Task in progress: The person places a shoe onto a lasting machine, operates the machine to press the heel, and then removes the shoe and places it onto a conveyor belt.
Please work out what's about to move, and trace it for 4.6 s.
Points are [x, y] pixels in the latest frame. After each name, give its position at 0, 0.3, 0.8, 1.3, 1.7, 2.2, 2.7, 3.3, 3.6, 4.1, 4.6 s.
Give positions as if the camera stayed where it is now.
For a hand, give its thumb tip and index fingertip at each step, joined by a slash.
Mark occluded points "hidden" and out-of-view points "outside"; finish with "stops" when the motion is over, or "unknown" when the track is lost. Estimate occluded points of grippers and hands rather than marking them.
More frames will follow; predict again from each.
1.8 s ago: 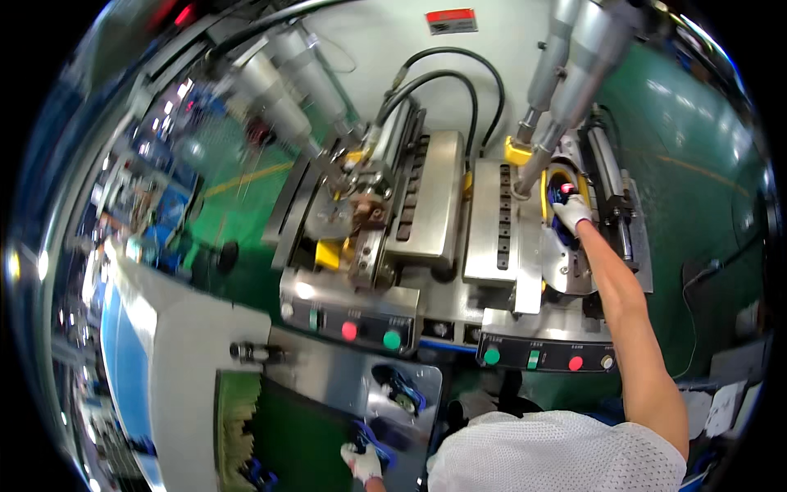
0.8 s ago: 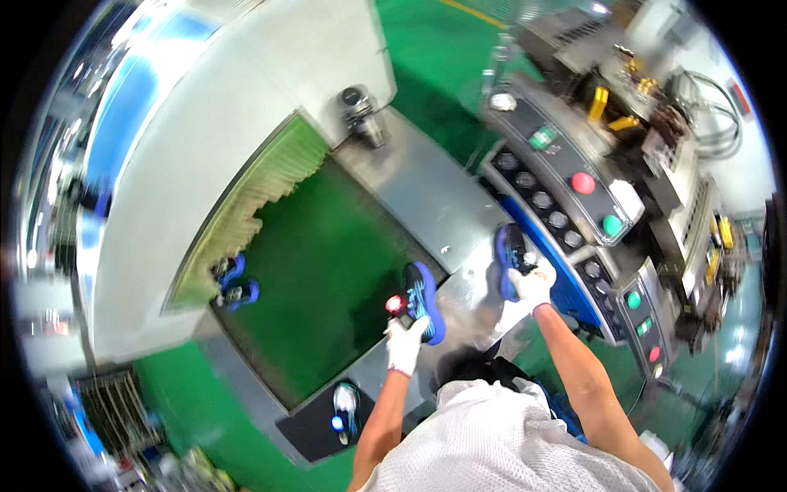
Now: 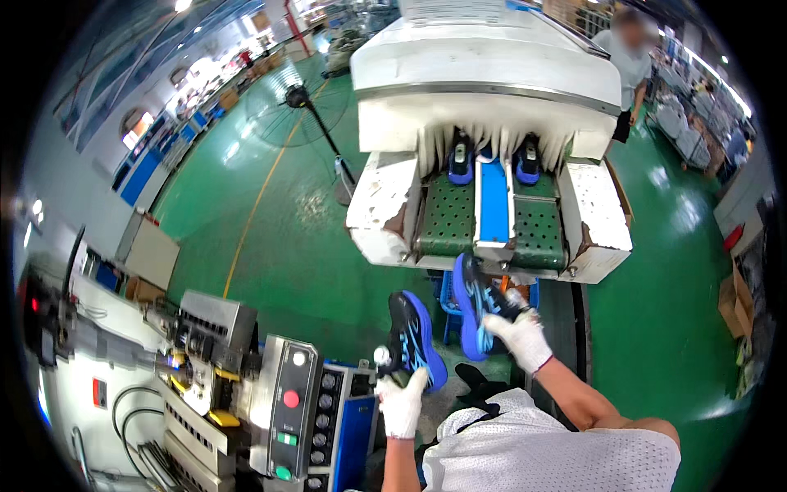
black and blue sneaker: [413, 339] [454, 207] [427, 201] stops
black and blue sneaker: [477, 305] [535, 221] [500, 199] stops
black and blue sneaker: hidden hidden hidden hidden hidden hidden hidden [197, 477] [201, 466] outside outside
black and blue sneaker: outside outside outside outside outside outside outside [250, 456] [239, 437] [215, 462] [207, 442]
left hand: [425, 371]/[390, 366] [455, 237]/[430, 220] [419, 360]/[406, 352] outside outside outside outside [212, 490]/outside [206, 465]/[201, 476] outside outside
right hand: [485, 321]/[494, 307] [530, 229]/[548, 211] [413, 318]/[404, 298] [405, 407]/[391, 397] [389, 416]/[377, 403] outside outside [225, 461]/[237, 461] [212, 449]/[224, 441] [209, 472]/[212, 462] [211, 457]/[209, 445]

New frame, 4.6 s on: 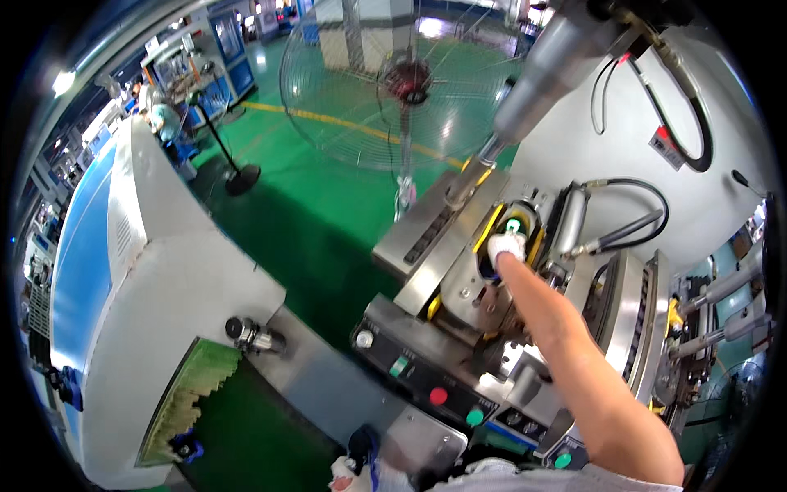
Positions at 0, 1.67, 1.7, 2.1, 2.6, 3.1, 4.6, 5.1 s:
black and blue sneaker: [655, 355] [655, 355] [655, 355] [655, 355] [655, 355] [655, 355] [424, 459] [422, 445]
black and blue sneaker: [187, 446] [187, 446] [188, 439] [249, 489] outside stops
black and blue sneaker: hidden [191, 426] [194, 425] [230, 472] [380, 486] outside [638, 338] [654, 331]
left hand: [366, 467]/[349, 463] [184, 425]/[182, 430] [184, 427]/[183, 431] [245, 482]/[238, 480] outside [629, 420]/[642, 388] [419, 466]/[401, 450] [433, 473]/[417, 453]
right hand: [495, 243]/[507, 244] [501, 485]/[514, 463] [499, 486]/[512, 465] [458, 489]/[468, 467] outside/[403, 473] outside/[607, 490] [630, 334]/[629, 338] [536, 435]/[549, 414]

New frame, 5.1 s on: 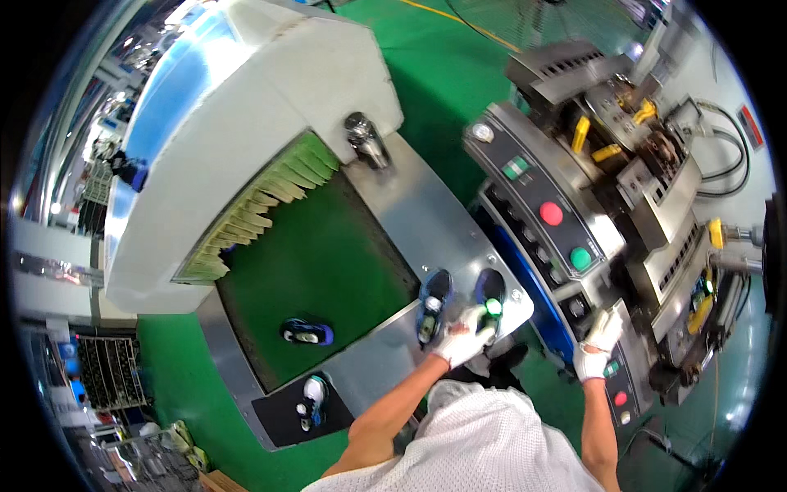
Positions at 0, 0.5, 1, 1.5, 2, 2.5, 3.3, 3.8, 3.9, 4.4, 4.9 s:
black and blue sneaker: [488, 299] [484, 306] [549, 397] outside outside hidden hidden hidden hidden hidden hidden
black and blue sneaker: [433, 305] [431, 300] [539, 363] outside outside hidden hidden hidden hidden hidden hidden
black and blue sneaker: hidden hidden hidden hidden hidden hidden hidden [663, 126] [663, 126] [663, 126] [622, 128]
black and blue sneaker: [307, 332] [307, 332] [307, 332] [307, 332] [307, 332] [307, 332] [347, 315] [529, 306] [589, 321] [653, 291] [663, 300]
left hand: [489, 334]/[479, 308] [438, 322]/[419, 301] [520, 389]/[507, 355] outside outside [307, 268]/[297, 261] [338, 300]/[337, 297] [549, 248]/[567, 214] [549, 216]/[564, 184] [600, 157]/[605, 144] [599, 144]/[606, 113]
right hand: [589, 335]/[609, 311] [478, 317]/[497, 309] [546, 410]/[538, 414] outside outside [527, 421]/[540, 411] [403, 351]/[413, 323] [531, 334]/[539, 326] [587, 353]/[573, 331] [649, 322]/[633, 294] [660, 325]/[644, 298]

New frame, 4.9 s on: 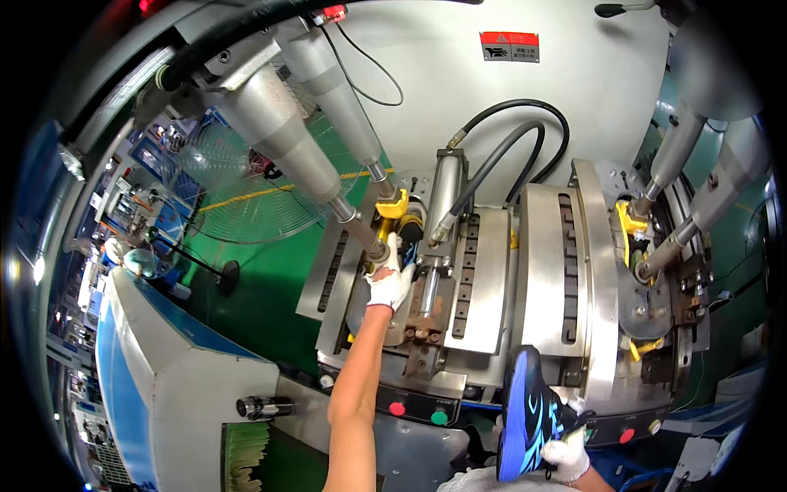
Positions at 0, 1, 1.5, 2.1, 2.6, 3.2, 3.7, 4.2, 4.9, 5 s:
black and blue sneaker: [407, 242] [378, 463] [389, 473] [395, 478] stops
black and blue sneaker: [529, 412] [440, 237] [425, 233] [385, 271] hidden hidden hidden hidden hidden hidden
black and blue sneaker: [639, 260] [639, 260] [639, 260] [639, 260] [639, 260] [639, 260] [639, 260] [639, 260] [607, 284] [612, 318]
black and blue sneaker: outside outside outside outside outside outside [376, 491] [640, 464] [659, 430] [669, 395]
left hand: [408, 267]/[391, 233] [393, 471]/[369, 462] [409, 483]/[390, 479] [394, 484]/[376, 475] outside outside outside [609, 354]/[600, 322] [592, 281]/[576, 268] [592, 321]/[577, 296]
right hand: [535, 440]/[522, 405] [432, 221]/[439, 218] [403, 242]/[408, 241] [463, 399]/[453, 361] [524, 434]/[520, 402] [463, 481]/[467, 453] outside/[431, 483] [624, 480]/[616, 467] [639, 456]/[646, 437] [654, 417]/[657, 401]

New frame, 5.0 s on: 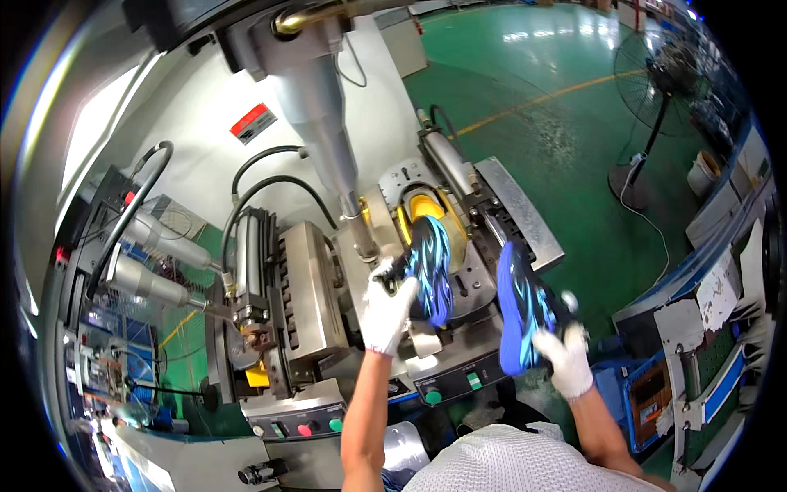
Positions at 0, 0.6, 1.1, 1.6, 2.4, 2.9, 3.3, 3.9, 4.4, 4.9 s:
black and blue sneaker: [428, 271] [391, 479] [393, 461] [407, 449] [405, 455] [410, 456] [397, 467] stops
black and blue sneaker: [525, 307] [439, 215] [449, 195] stops
black and blue sneaker: hidden hidden hidden hidden outside outside outside [388, 427] [369, 426] [367, 417]
left hand: [410, 284]/[391, 270] [402, 477]/[384, 479] [418, 463]/[397, 466] [412, 475]/[388, 477] outside outside outside [320, 472]/[301, 468] [407, 474]/[394, 485] [409, 476]/[393, 482]
right hand: [533, 334]/[534, 315] [432, 219]/[449, 212] [446, 386]/[419, 363] [427, 465]/[418, 436] [426, 472]/[412, 446] [428, 469]/[413, 441] outside [416, 448]/[388, 429] [389, 430]/[376, 418] [390, 416]/[384, 414]

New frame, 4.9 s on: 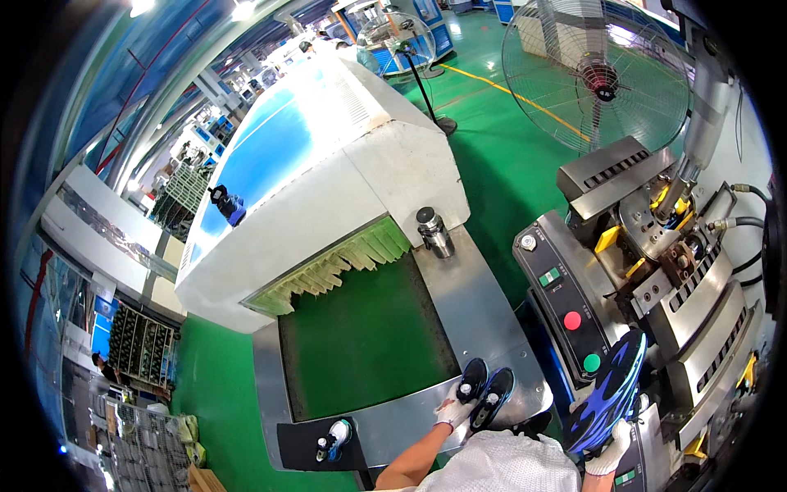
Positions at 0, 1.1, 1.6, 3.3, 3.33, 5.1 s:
black and blue sneaker: hidden [673, 231] [664, 230] [423, 390] [420, 394] [466, 418]
black and blue sneaker: [493, 397] [493, 397] [493, 397] [493, 397] [493, 397] [505, 379]
black and blue sneaker: [610, 392] [627, 402] [659, 405] [644, 231] [639, 229] hidden
left hand: [476, 401]/[462, 381] [497, 391]/[484, 363] [640, 239]/[641, 212] [433, 410]/[408, 401] [432, 412]/[407, 401] [386, 281]/[374, 268]
right hand: [619, 421]/[609, 406] [622, 433]/[618, 404] [649, 431]/[647, 399] [631, 223]/[645, 212] [619, 242]/[637, 220] [506, 399]/[521, 387]

